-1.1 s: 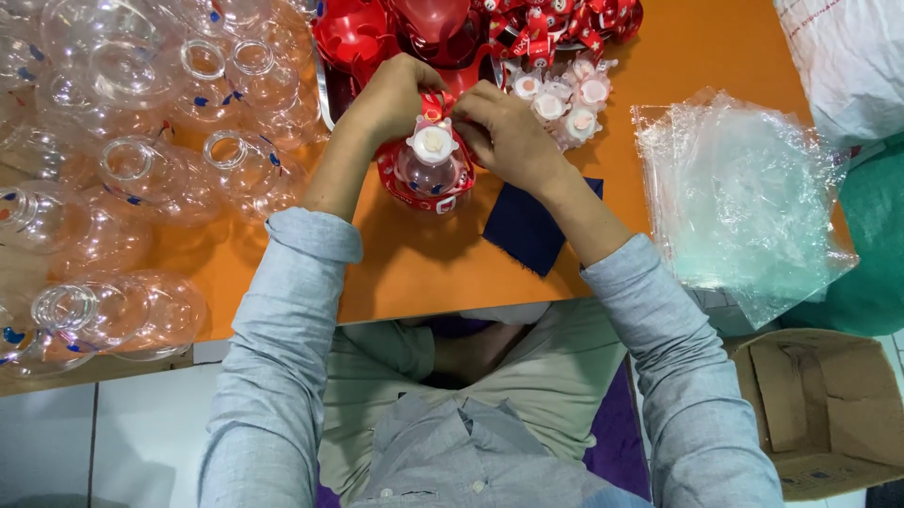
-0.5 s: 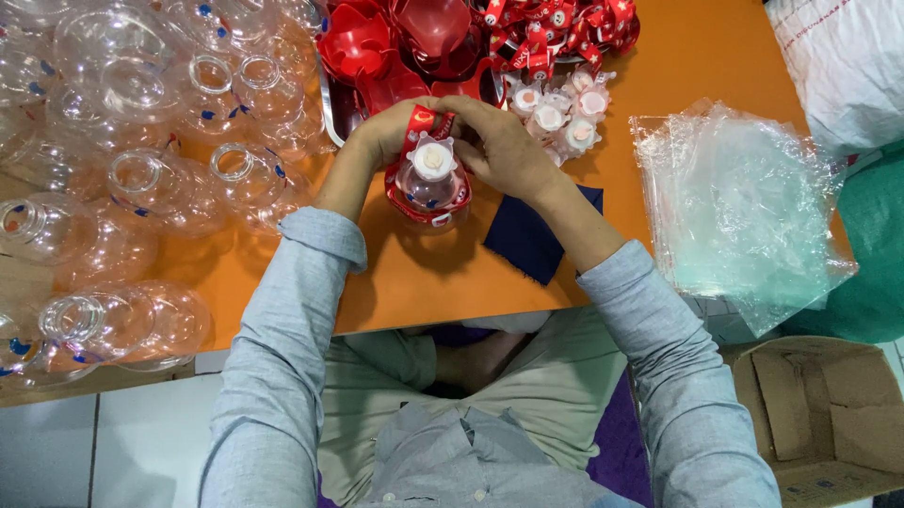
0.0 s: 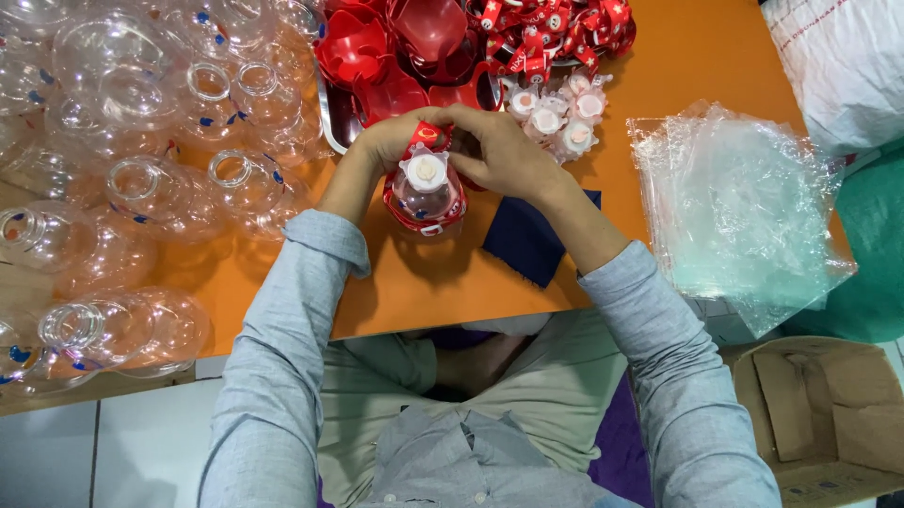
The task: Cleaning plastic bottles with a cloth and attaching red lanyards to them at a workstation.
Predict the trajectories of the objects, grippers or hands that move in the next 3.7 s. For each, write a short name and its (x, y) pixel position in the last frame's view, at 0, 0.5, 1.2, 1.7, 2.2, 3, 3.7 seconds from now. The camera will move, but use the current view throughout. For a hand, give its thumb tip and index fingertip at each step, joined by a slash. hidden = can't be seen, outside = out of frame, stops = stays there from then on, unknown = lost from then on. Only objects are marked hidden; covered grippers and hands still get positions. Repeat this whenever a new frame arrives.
clear plastic bottle with white cap and red lanyard: (425, 192) (421, 202) (430, 210) (421, 210) (411, 216) (413, 192) (400, 196)
left hand: (447, 153)/(479, 121) (456, 156)/(463, 153) (419, 158)/(439, 160) (387, 176)/(395, 172) (363, 184)/(377, 164) (440, 226)/(366, 170) (447, 210)/(369, 171)
right hand: (446, 154)/(425, 124) (449, 164)/(433, 131) (465, 177)/(462, 169) (457, 180)/(448, 167) (436, 256)/(441, 183) (420, 240)/(447, 180) (448, 252)/(442, 202)

